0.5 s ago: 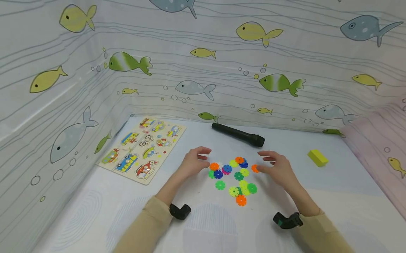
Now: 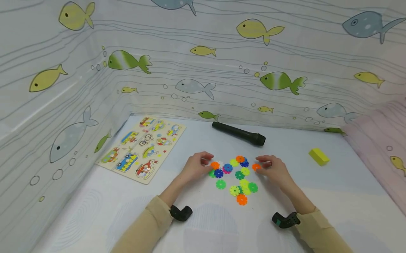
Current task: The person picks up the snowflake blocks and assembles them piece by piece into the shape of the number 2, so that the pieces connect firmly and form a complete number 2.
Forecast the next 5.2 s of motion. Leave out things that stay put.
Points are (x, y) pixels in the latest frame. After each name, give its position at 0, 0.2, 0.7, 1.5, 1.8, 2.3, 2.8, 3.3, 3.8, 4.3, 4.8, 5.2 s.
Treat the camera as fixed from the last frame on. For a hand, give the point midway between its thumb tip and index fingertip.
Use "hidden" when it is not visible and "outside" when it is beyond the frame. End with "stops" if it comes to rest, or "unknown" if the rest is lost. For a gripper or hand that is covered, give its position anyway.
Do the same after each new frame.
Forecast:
orange snowflake block: (215, 165) (215, 165) (217, 166) (218, 163) (220, 161) (223, 159) (225, 159) (225, 159) (226, 157) (226, 159) stops
orange snowflake block: (256, 167) (256, 167) (257, 168) (254, 165) (240, 156) (237, 160) (234, 160) (234, 159) (235, 159) (234, 161) stops
left hand: (210, 163) (210, 164) (210, 167) (213, 161) (215, 158) (218, 157) (220, 157) stops
right hand: (253, 165) (253, 167) (253, 169) (250, 165) (238, 155) (233, 163) (232, 162) (231, 163) (232, 162) (233, 167) (233, 169) (230, 169)

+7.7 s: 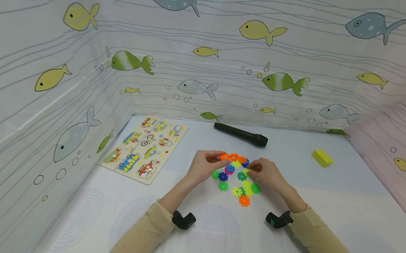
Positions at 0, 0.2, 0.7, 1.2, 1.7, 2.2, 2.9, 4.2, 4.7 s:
yellow snowflake block: (247, 171) (247, 171) (248, 171) (244, 159) (242, 157) stops
right hand: (244, 172) (244, 172) (244, 172) (239, 160) (239, 157) stops

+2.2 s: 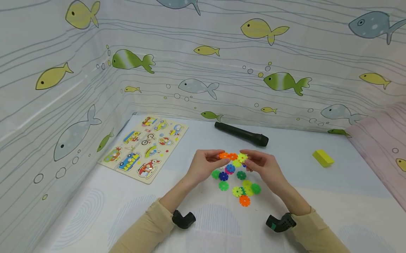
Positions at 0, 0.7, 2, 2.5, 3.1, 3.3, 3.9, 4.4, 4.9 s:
orange snowflake block: (224, 155) (224, 155) (225, 155) (226, 159) (229, 171) (228, 172) (221, 168) stops
orange snowflake block: (233, 157) (233, 156) (233, 156) (234, 157) (229, 159) (228, 159) (223, 160) hidden hidden
yellow snowflake block: (242, 157) (241, 156) (240, 156) (241, 156) (237, 161) (236, 160) (227, 153) stops
right hand: (239, 158) (239, 156) (238, 155) (240, 155) (235, 160) (235, 160) (240, 159) (239, 167) (236, 173)

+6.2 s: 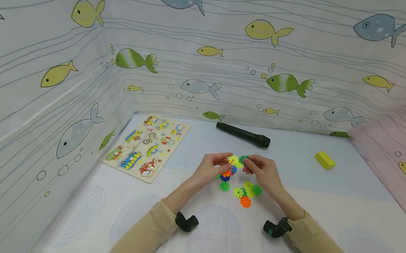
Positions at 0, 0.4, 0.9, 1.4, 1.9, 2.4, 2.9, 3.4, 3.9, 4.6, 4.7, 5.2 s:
dark green snowflake block: (244, 160) (242, 159) (241, 162) (241, 163) (239, 162) (239, 162) (236, 158) stops
right hand: (239, 162) (240, 161) (239, 163) (238, 165) (235, 167) (237, 163) (241, 160) (247, 163) (243, 166) (243, 169) (243, 170) (242, 165)

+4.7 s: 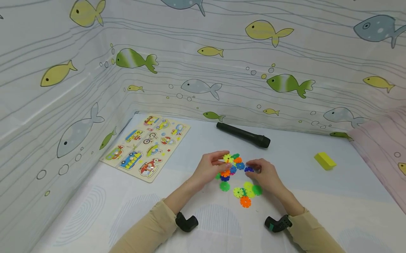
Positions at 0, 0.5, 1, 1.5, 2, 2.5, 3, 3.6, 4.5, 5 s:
dark blue snowflake block: (249, 169) (249, 164) (247, 158) stops
right hand: (243, 170) (242, 165) (241, 159) stops

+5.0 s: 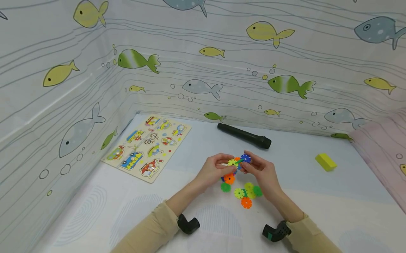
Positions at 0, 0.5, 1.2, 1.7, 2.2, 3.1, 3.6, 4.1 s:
orange snowflake block: (230, 179) (230, 190) (231, 189) (229, 188) stops
yellow snowflake block: (233, 163) (231, 177) (227, 176) (225, 173) stops
dark blue snowflake block: (246, 159) (239, 164) (232, 162) (231, 159) stops
yellow snowflake block: (251, 193) (251, 193) (251, 193) (251, 193) (252, 192) (244, 162) (241, 162) (239, 162)
right hand: (240, 158) (235, 163) (243, 161) (245, 185) (247, 195) (243, 163) (237, 167) (236, 169)

